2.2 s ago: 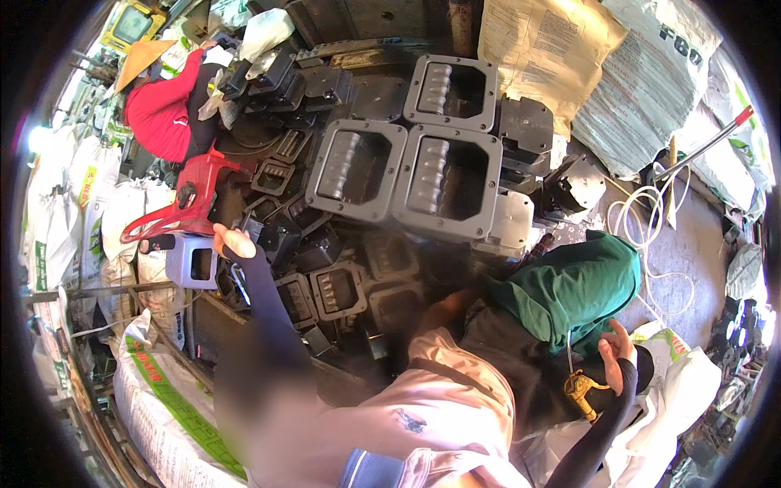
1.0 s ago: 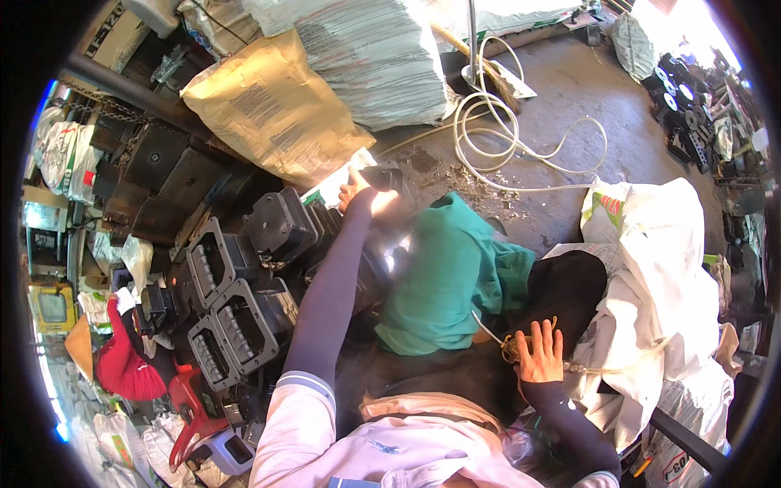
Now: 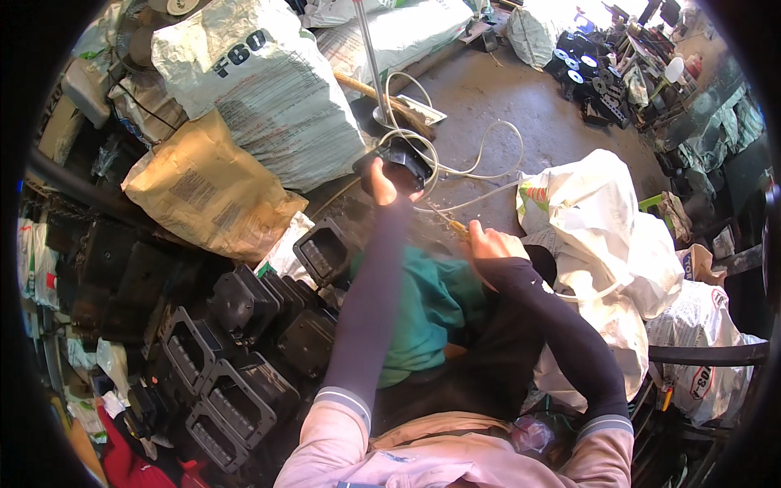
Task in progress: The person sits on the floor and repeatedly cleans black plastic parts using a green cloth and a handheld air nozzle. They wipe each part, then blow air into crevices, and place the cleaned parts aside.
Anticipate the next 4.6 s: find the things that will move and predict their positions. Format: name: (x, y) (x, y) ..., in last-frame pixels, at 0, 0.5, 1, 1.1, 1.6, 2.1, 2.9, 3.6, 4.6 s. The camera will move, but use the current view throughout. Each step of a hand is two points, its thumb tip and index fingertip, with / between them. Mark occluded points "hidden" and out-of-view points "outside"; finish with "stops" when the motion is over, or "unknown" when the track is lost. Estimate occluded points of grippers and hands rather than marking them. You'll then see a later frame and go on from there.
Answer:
black plastic housing: (398, 165) (407, 168) (411, 157) (418, 157) (423, 162) (421, 177) (394, 175) (387, 171) (420, 184)
yellow air nozzle gun: (461, 232) (468, 196) (469, 187) (458, 196) (498, 187) (498, 205) (467, 237) (502, 246) (466, 241)
left hand: (374, 158)/(390, 157) (406, 156)/(390, 179) (431, 167)/(373, 157) (440, 175)/(383, 151) (434, 179)/(419, 148) (434, 190)/(442, 164) (389, 165)/(357, 187) (347, 172)/(370, 164) (366, 183)/(404, 181)
right hand: (468, 237)/(484, 228) (477, 214)/(483, 206) (464, 214)/(480, 203) (470, 209)/(481, 200) (502, 209)/(503, 201) (497, 220)/(506, 210) (473, 257)/(482, 247) (495, 265)/(504, 251) (466, 261)/(480, 242)

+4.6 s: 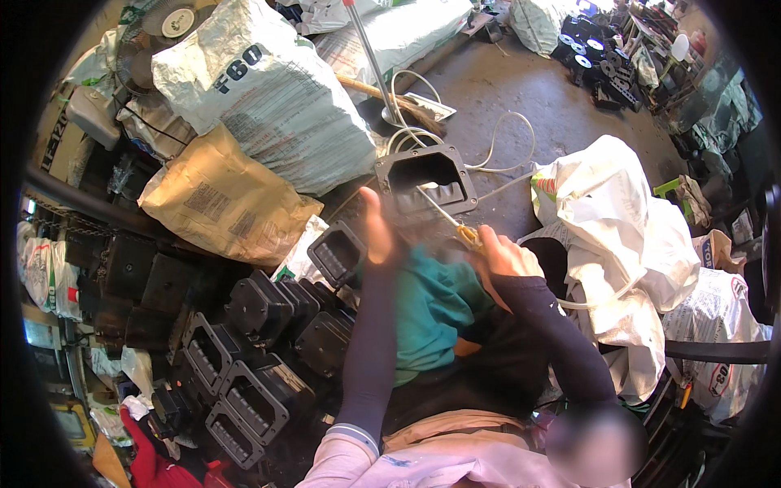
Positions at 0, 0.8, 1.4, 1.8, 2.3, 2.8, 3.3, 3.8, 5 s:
black plastic housing: (423, 183) (411, 174) (403, 181) (439, 200) (439, 212) (378, 180) (406, 194) (403, 193) (409, 199)
yellow air nozzle gun: (471, 238) (451, 244) (496, 211) (514, 201) (497, 220) (465, 251) (465, 210) (465, 203) (461, 205)
left hand: (369, 186)/(408, 181) (365, 179)/(397, 172) (381, 183)/(393, 177) (410, 207)/(420, 191) (423, 215)/(424, 203) (376, 172)/(353, 165) (401, 182)/(382, 185) (394, 179)/(380, 180) (392, 171)/(387, 183)
right hand: (472, 258)/(486, 239) (468, 259)/(470, 250) (492, 230)/(510, 221) (502, 211)/(515, 207) (487, 227)/(493, 226) (468, 268)/(480, 251) (459, 224)/(474, 218) (453, 215)/(465, 217) (457, 216)/(471, 211)

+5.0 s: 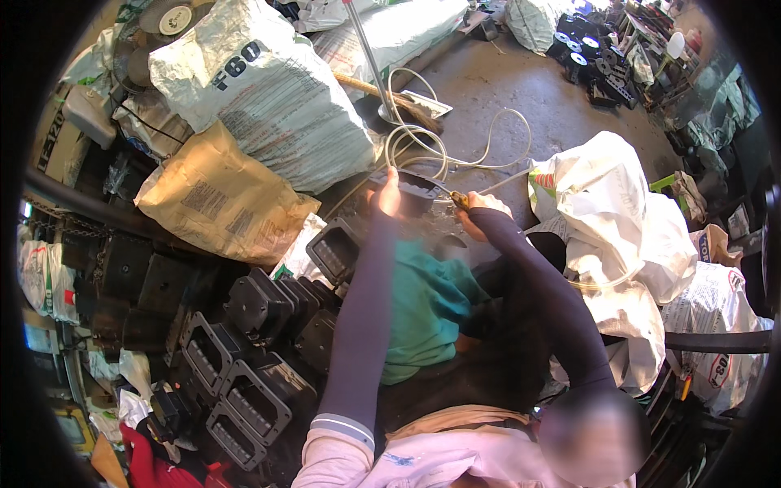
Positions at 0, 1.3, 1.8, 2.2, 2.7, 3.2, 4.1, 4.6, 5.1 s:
yellow air nozzle gun: (460, 200) (455, 198) (455, 188) (460, 204) (479, 211) (459, 213) (464, 198) (477, 220) (480, 224)
left hand: (390, 167)/(385, 179) (371, 168)/(396, 177) (372, 165)/(390, 174) (370, 163)/(386, 175) (366, 165)/(367, 172) (372, 168)/(379, 183) (384, 165)/(396, 175) (382, 162)/(383, 168) (383, 161)/(379, 163)
right hand: (456, 212)/(470, 207) (444, 197)/(445, 214) (446, 194)/(455, 211) (449, 216)/(463, 220) (469, 226)/(486, 217) (455, 222)/(473, 215) (459, 206)/(478, 202) (474, 226)/(491, 221) (475, 235)/(492, 232)

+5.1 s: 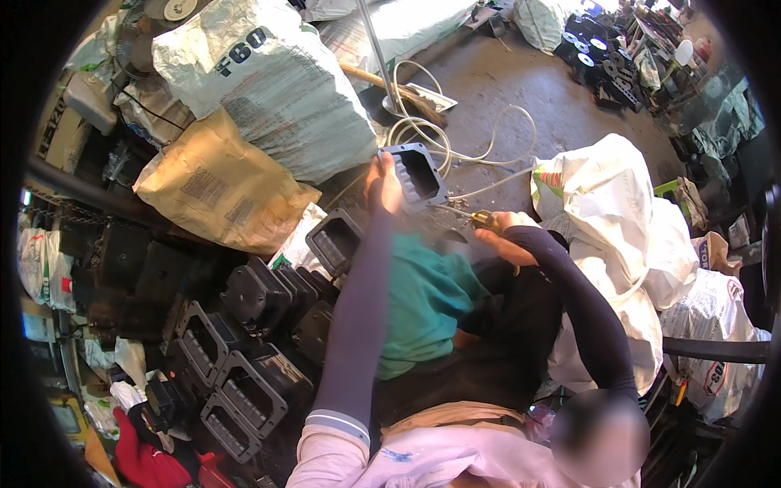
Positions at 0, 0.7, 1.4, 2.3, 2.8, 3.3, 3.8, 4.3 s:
black plastic housing: (412, 176) (417, 177) (433, 179) (431, 179) (422, 172) (428, 175) (417, 171) (418, 171)
yellow air nozzle gun: (483, 220) (471, 210) (472, 183) (485, 204) (481, 214) (465, 177) (472, 211) (486, 196)
left hand: (387, 152)/(383, 155) (392, 151)/(386, 155) (395, 151)/(417, 159) (388, 151)/(414, 156) (377, 154)/(400, 162) (392, 152)/(408, 159) (400, 153)/(389, 152) (402, 153)/(389, 152)
right hand: (479, 231)/(495, 228) (469, 220)/(487, 216) (463, 195)/(481, 192) (477, 203)/(493, 230) (475, 219)/(489, 231) (458, 186)/(477, 184) (470, 219)/(487, 210) (478, 213)/(495, 206)

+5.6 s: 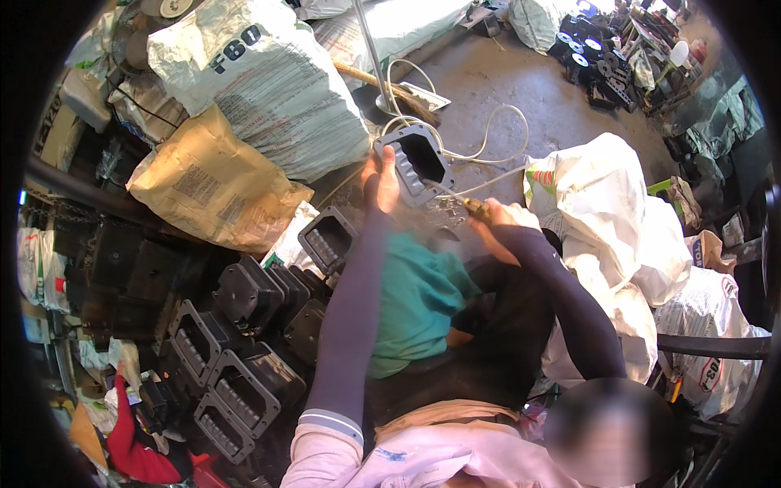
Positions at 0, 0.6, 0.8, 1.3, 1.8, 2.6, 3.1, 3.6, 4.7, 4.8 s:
black plastic housing: (415, 163) (430, 174) (420, 166) (416, 163) (417, 174) (429, 177) (428, 179) (423, 172) (405, 172) (400, 172)
yellow air nozzle gun: (476, 209) (460, 183) (456, 201) (477, 211) (466, 191) (474, 176) (483, 207) (451, 186) (492, 363) (492, 363)
left hand: (394, 145)/(380, 145) (399, 146)/(401, 150) (396, 145)/(388, 145) (393, 146)/(381, 142) (379, 149)/(390, 156) (387, 149)/(418, 154) (380, 147)/(408, 149) (377, 149)/(404, 152) (376, 170)/(362, 176) (376, 178)/(357, 182)
right hand: (469, 228)/(486, 218) (454, 195)/(474, 193) (450, 213)/(470, 206) (468, 227)/(485, 220) (466, 198)/(485, 195) (465, 181)/(475, 199) (473, 217)/(493, 235) (444, 199)/(467, 195) (457, 294)/(462, 281) (448, 285)/(454, 279)

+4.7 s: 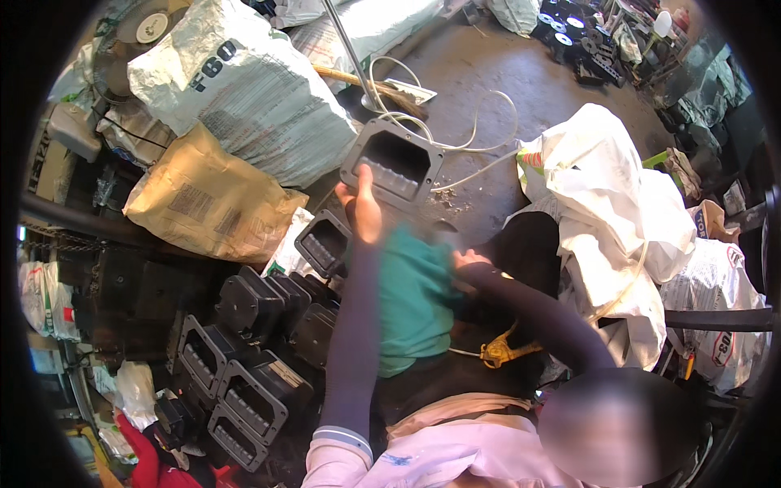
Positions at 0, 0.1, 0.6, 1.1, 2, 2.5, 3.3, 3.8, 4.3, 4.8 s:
black plastic housing: (392, 163) (386, 164) (389, 154) (405, 168) (360, 252) (338, 241) (350, 225) (348, 231) (336, 256) (354, 287)
green cloth: (416, 298) (416, 292) (441, 208) (425, 257) (419, 263) (403, 267) (410, 266) (401, 287) (406, 289) (399, 285)
left hand: (362, 164)/(350, 172) (362, 173)/(345, 178) (379, 173)/(365, 161) (406, 183)/(391, 163) (342, 215)/(318, 211) (366, 232)/(342, 208) (367, 269)/(337, 239) (367, 250)/(309, 232) (296, 260)/(312, 252) (316, 278)/(336, 282)
right hand: (459, 282)/(463, 268) (449, 273)/(454, 267) (412, 226)/(413, 198) (427, 232)/(421, 191) (429, 303)/(416, 260) (401, 303)/(380, 266) (394, 311)/(365, 273) (384, 289)/(370, 259) (429, 276)/(421, 246) (380, 278)/(377, 229)

